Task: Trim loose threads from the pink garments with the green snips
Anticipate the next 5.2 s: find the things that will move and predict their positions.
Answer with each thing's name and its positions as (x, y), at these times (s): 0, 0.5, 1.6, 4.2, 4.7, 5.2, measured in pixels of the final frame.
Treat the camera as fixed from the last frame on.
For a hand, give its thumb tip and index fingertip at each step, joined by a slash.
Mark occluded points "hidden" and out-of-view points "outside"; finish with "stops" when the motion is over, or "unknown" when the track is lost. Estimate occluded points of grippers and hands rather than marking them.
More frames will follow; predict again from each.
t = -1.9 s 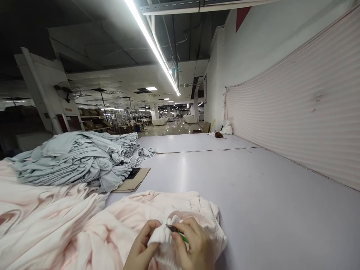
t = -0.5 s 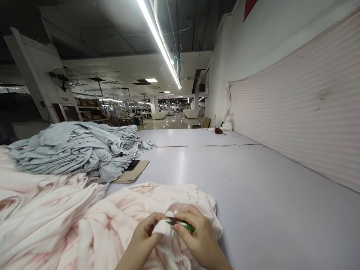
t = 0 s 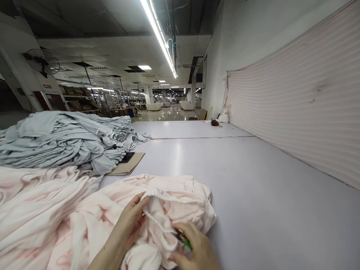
green thread snips: (183, 238) (198, 223) (185, 219) hidden (182, 197) (180, 214)
pink garment with elastic waistband: (157, 232) (142, 263) (142, 263) hidden hidden hidden
pink garment with elastic waistband: hidden (174, 218) (166, 222) hidden (169, 214) (166, 219)
left hand: (153, 197)/(150, 193) (161, 207)/(153, 186) (158, 202)/(153, 185) unknown
right hand: (173, 255)/(170, 231) (189, 215)/(189, 225) (182, 223)/(179, 219) unknown

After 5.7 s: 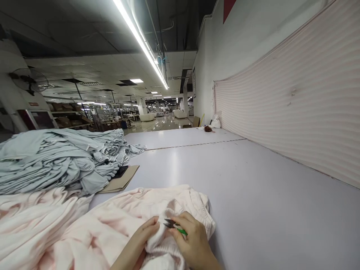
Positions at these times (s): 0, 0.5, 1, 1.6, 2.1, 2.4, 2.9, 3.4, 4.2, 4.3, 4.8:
green thread snips: (176, 227) (179, 220) (179, 235) (175, 223) (180, 225) (209, 197) (191, 224) (190, 212) (185, 218) (189, 213) (188, 222)
pink garment with elastic waistband: (160, 235) (162, 231) (160, 230) (159, 231) (162, 231) (166, 238) (174, 248) stops
pink garment with elastic waistband: hidden hidden hidden hidden hidden (191, 212) (182, 213) (177, 222) (172, 224) (174, 223) (168, 219)
left hand: (163, 224)/(164, 220) (163, 226)/(165, 223) (156, 229)/(156, 218) (159, 231)/(156, 219) (156, 229)/(155, 217) unknown
right hand: (174, 230)/(167, 221) (174, 224)/(170, 211) (181, 239)/(174, 232) (171, 225)/(164, 221) (173, 223)/(167, 222) (202, 199)/(203, 199) (183, 217)/(185, 219) (186, 212)/(184, 204) (181, 219)/(175, 213) (185, 215)/(182, 205) (184, 226)/(180, 218)

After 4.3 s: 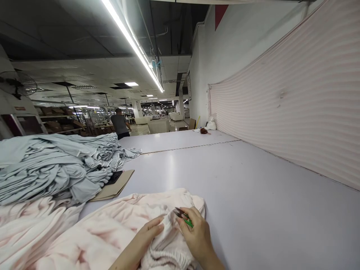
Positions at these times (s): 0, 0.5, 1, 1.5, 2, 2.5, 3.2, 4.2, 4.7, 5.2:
green thread snips: (184, 218) (183, 228) (170, 222) (195, 216) (190, 224) (195, 225) (197, 216) (192, 217) (191, 214) (177, 252)
pink garment with elastic waistband: (168, 229) (162, 226) (159, 229) (165, 224) (167, 224) (171, 223) (177, 224) (171, 234) outside outside
pink garment with elastic waistband: hidden hidden hidden hidden hidden hidden hidden hidden (175, 212) (168, 223)
left hand: (166, 224)/(170, 219) (158, 223)/(155, 214) (160, 227)/(156, 217) (143, 212)/(151, 207) (162, 214)/(162, 206) (167, 216)/(166, 211) (169, 236)/(174, 224) (160, 247)/(171, 227) outside (129, 247)/(133, 245)
right hand: (180, 220)/(177, 210) (180, 231)/(175, 224) (168, 225)/(163, 218) (189, 214)/(190, 216) (185, 227)/(183, 223) (190, 224)/(188, 223) (190, 214)/(189, 216) (186, 218)/(185, 213) (189, 215)/(188, 213) (164, 254)/(161, 260)

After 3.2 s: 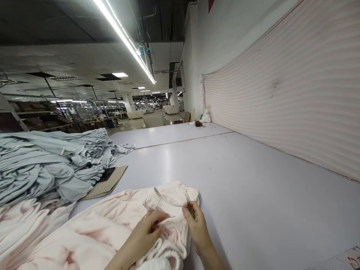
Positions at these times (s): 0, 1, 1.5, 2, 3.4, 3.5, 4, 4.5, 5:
green thread snips: (191, 208) (186, 210) (185, 206) (170, 246) (190, 191) (190, 192) (174, 204) (170, 202) (160, 213)
pink garment with elastic waistband: (170, 218) (165, 227) (141, 269) outside hidden hidden hidden hidden hidden
pink garment with elastic waistband: hidden hidden (169, 206) (161, 218) (174, 206) (175, 209) (160, 209) (157, 215) (155, 220)
left hand: (163, 230)/(168, 218) (153, 242)/(164, 221) outside (118, 247)/(124, 243) (158, 225)/(153, 238) (168, 225)/(166, 223) (157, 210)/(157, 196) unknown
right hand: (184, 207)/(183, 209) (179, 211)/(179, 206) (183, 208)/(182, 206) (156, 249)/(154, 254) (183, 195)/(185, 198) (180, 195)/(181, 198) (166, 207)/(165, 199) (166, 201)/(164, 201) (165, 212)/(157, 209)

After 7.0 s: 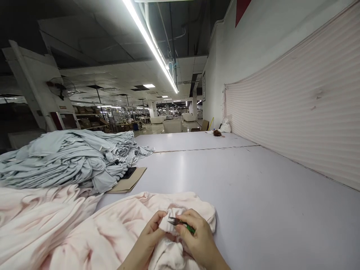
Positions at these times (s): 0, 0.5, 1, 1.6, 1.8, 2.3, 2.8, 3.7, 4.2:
green thread snips: (182, 224) (180, 228) (211, 205) (210, 203) (213, 205) (187, 219) (198, 215) (179, 210) (184, 220)
pink garment with elastic waistband: (170, 227) (170, 227) (173, 242) (191, 254) (185, 254) hidden hidden hidden hidden
pink garment with elastic waistband: hidden hidden (198, 211) (194, 211) (197, 215) (174, 232) (179, 229) (170, 226) (166, 227)
left hand: (173, 225)/(168, 220) (175, 230)/(171, 221) (165, 236)/(160, 239) (180, 259)/(181, 261) (171, 246)/(166, 250) (178, 226)/(175, 219) (168, 225)/(169, 222) (167, 221)/(171, 219) (162, 218)/(164, 215)
right hand: (180, 225)/(172, 224) (180, 229)/(173, 223) (205, 204)/(206, 206) (205, 202)/(204, 205) (207, 198)/(207, 204) (179, 222)/(173, 221) (191, 213)/(188, 203) (181, 213)/(174, 216) (176, 223)/(175, 221)

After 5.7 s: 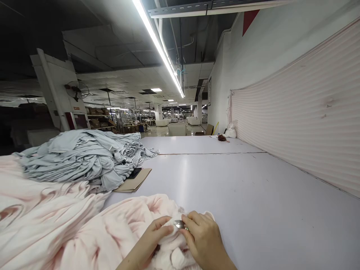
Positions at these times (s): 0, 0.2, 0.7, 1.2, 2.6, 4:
green thread snips: (182, 225) (188, 223) (198, 223) (184, 224) (181, 219) (185, 223)
pink garment with elastic waistband: (174, 235) (175, 232) (175, 224) (169, 226) (171, 227) (164, 218)
left hand: (176, 227)/(178, 227) (176, 228)/(179, 229) (167, 219)/(167, 218) (170, 221)/(167, 211) (171, 227)/(169, 215) (169, 209)/(161, 209)
right hand: (187, 227)/(181, 224) (188, 222)/(181, 220) (195, 230)/(192, 229) (183, 226)/(176, 215) (183, 225)/(176, 219) (180, 227)/(178, 219)

